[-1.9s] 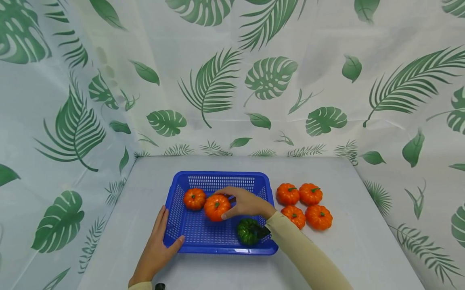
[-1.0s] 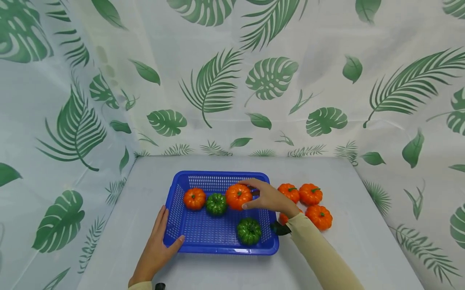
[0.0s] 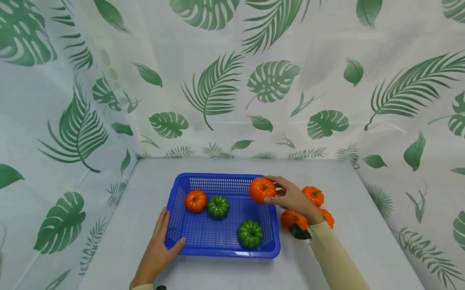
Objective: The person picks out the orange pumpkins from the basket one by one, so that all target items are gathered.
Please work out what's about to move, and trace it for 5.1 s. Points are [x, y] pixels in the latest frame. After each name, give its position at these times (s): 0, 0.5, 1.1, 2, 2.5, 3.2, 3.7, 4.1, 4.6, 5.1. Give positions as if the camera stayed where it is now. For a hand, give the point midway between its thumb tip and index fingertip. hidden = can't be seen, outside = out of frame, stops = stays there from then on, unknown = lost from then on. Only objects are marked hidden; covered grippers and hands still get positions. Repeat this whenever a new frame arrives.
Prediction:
orange toy pumpkin: [262, 191] [271, 189] [286, 187] [314, 184] [333, 185] [342, 188] [341, 192] [339, 196] stops
right hand: [271, 187] [281, 185] [295, 184] [324, 181] [342, 183] [354, 186] [352, 191] [350, 195] stops

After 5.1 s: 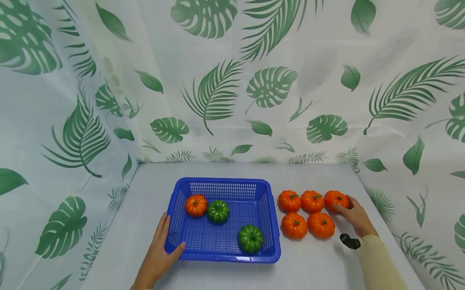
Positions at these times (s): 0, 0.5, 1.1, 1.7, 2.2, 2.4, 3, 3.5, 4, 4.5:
right hand: [349, 199] [348, 200] [359, 192] [358, 179] [330, 170] [319, 168] [284, 167] [269, 168] [257, 171] [243, 174]

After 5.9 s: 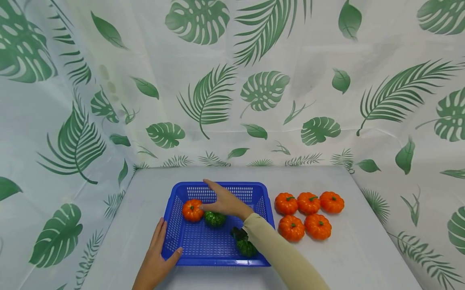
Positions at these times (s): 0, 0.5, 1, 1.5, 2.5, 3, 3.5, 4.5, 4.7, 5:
orange toy pumpkin: [193, 210] [193, 210] [193, 210] [193, 210] [191, 213] [190, 211] [192, 205] [205, 202] [210, 201] [218, 198]
right hand: [210, 192] [204, 196] [199, 200] [198, 204] [198, 213] [197, 211] [198, 205] [210, 201] [216, 200] [223, 196]

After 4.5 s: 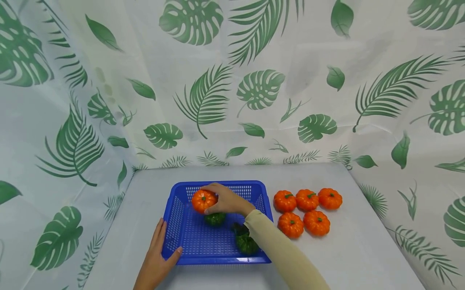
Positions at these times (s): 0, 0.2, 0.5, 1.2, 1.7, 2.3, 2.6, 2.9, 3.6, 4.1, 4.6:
orange toy pumpkin: [203, 201] [208, 200] [216, 197] [241, 191] [267, 188] [279, 190] [286, 189] [297, 192] [322, 203] [340, 212] [348, 217]
right hand: [209, 201] [214, 199] [222, 195] [247, 188] [273, 184] [287, 187] [293, 186] [305, 189] [329, 200] [348, 208] [356, 213]

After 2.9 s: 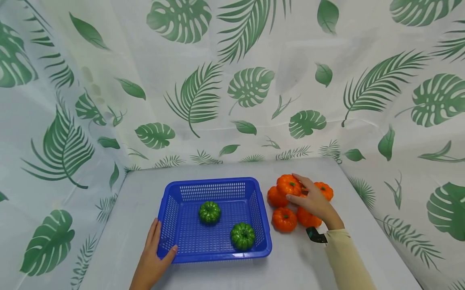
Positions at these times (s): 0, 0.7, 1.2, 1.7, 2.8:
orange toy pumpkin: [289, 187] [314, 197] [331, 205] [338, 210] [335, 213]
right hand: [297, 184] [320, 194] [338, 200] [346, 206] [343, 208]

